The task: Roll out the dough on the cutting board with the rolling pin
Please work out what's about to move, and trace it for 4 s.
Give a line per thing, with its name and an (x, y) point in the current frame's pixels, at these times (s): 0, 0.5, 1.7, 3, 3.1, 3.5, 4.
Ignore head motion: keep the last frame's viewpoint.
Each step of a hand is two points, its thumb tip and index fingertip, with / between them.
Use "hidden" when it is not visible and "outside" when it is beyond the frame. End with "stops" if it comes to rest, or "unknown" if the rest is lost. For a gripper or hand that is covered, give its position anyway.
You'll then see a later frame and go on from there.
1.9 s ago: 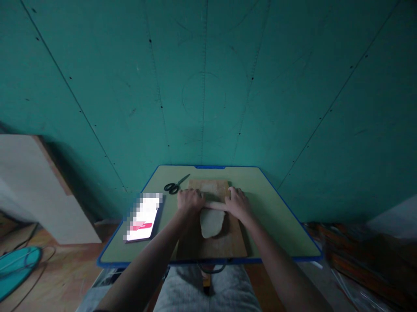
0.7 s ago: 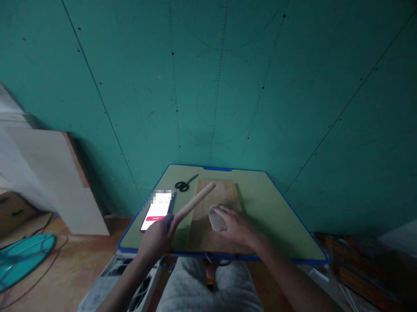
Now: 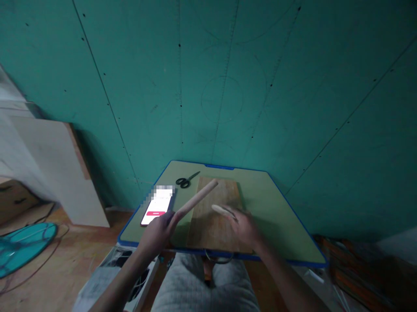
wooden rolling pin: (192, 203) (192, 205) (210, 223) (195, 185) (193, 184) (193, 185) (198, 204)
flat piece of dough: (223, 211) (217, 230) (215, 228) (212, 214) (214, 215) (222, 217) (221, 219)
left hand: (181, 214)/(175, 227) (182, 215)/(177, 228) (198, 219)/(195, 218) (188, 193)/(186, 206) (186, 193)/(184, 206) (186, 194)/(185, 208) (191, 210)/(184, 220)
right hand: (227, 214)/(219, 207) (214, 241)/(208, 219) (227, 209)/(224, 210) (219, 225)/(211, 217) unknown

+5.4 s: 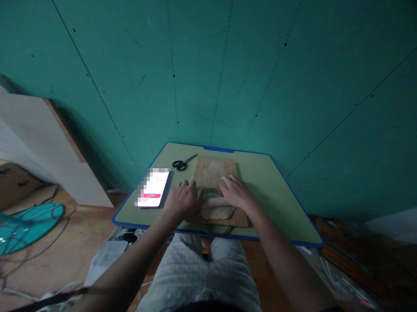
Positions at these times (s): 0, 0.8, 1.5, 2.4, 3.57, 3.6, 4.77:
wooden rolling pin: (212, 202) (211, 192) (210, 206) (210, 192) (211, 191) (211, 192) (212, 187)
left hand: (203, 191)/(196, 191) (198, 167)/(192, 171) (194, 194)/(191, 199) (199, 177)/(191, 181) (196, 180)/(193, 183) (195, 182)/(193, 185) (201, 173)/(196, 171)
right hand: (221, 185)/(219, 185) (226, 169)/(225, 172) (228, 196)/(228, 201) (225, 181)/(226, 186) (226, 183)/(227, 187) (226, 184)/(227, 189) (224, 178)/(226, 181)

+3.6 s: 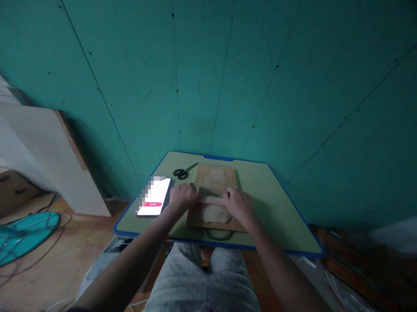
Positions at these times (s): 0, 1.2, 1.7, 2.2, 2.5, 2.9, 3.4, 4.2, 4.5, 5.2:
wooden rolling pin: (212, 200) (212, 196) (212, 198) (207, 206) (205, 204) (204, 202) (203, 197) (188, 190) (187, 192) (202, 213)
flat piece of dough: (216, 212) (216, 212) (216, 212) (216, 212) (216, 212) (216, 212) (216, 212) (208, 215) (209, 216) (212, 217)
left hand: (196, 190)/(194, 193) (202, 181)/(197, 179) (200, 189)/(199, 191) (200, 212)/(193, 210) (203, 211)/(192, 211) (202, 203)/(190, 202) (200, 194)/(190, 197) (178, 208)/(179, 205) (176, 209)/(178, 207) (192, 223)/(194, 224)
right hand: (226, 193)/(227, 197) (224, 186)/(226, 189) (225, 191)/(226, 193) (224, 198)/(225, 200) (220, 191)/(221, 191) (215, 184)/(216, 185) (212, 179)/(213, 182) (214, 221)/(214, 206) (200, 226)/(202, 205) (215, 185)/(212, 186)

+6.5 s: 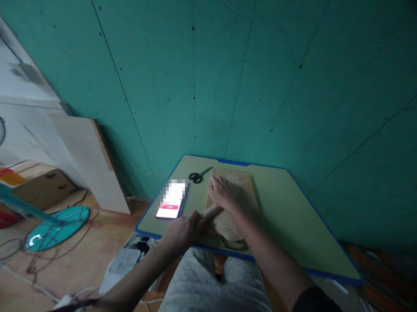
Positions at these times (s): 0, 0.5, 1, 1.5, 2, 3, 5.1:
wooden rolling pin: (207, 214) (199, 193) (201, 195) (210, 203) (209, 205) (208, 202) (219, 215)
flat piece of dough: (227, 224) (224, 224) (242, 216) (236, 217) (231, 220) stops
left hand: (201, 221)/(197, 223) (192, 209)/(187, 214) (193, 210)/(187, 217) (201, 218)/(198, 220) (201, 219)/(197, 223) (197, 218)/(195, 220) (216, 222)/(208, 218)
right hand: (211, 184)/(209, 181) (223, 248)/(219, 219) (250, 209)/(253, 195) (230, 216)/(233, 202) (222, 239)/(223, 207) (255, 220)/(252, 222) (240, 208)/(235, 197)

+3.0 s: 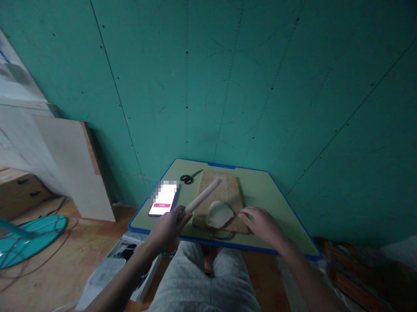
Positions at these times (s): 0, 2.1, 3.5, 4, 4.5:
wooden rolling pin: (199, 200) (208, 213) (233, 183) (233, 184) (228, 179)
left hand: (189, 215)/(186, 218) (205, 218)/(198, 215) (251, 170)/(241, 173) (251, 171)/(241, 174) (242, 167)/(233, 172)
right hand: (239, 215)/(237, 217) (227, 205)/(223, 196) (214, 190)/(216, 191) (214, 190)/(219, 196) unknown

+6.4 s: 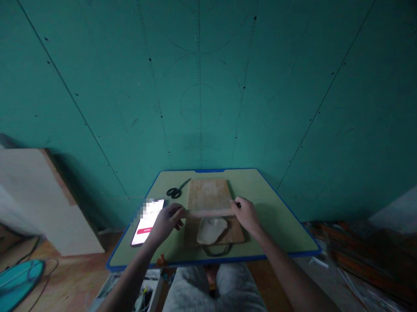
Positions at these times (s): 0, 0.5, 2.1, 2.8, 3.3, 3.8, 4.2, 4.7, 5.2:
wooden rolling pin: (206, 213) (205, 218) (210, 224) (211, 215) (210, 212) (211, 219) (213, 231) (212, 214) (211, 211)
left hand: (184, 208)/(182, 210) (193, 211)/(191, 212) (205, 217)/(202, 221) (200, 199)/(198, 200) (198, 196)/(196, 198) (202, 206)/(195, 204) (204, 222)/(201, 216) (204, 200)/(198, 198) (202, 195)/(197, 194)
right hand: (231, 200)/(235, 209) (222, 202)/(222, 206) (219, 214)/(218, 208) (218, 202)/(218, 200) (219, 195)/(219, 196) (221, 208)/(220, 204) (224, 226)/(222, 211) (220, 201)/(219, 200) (219, 196)/(219, 196)

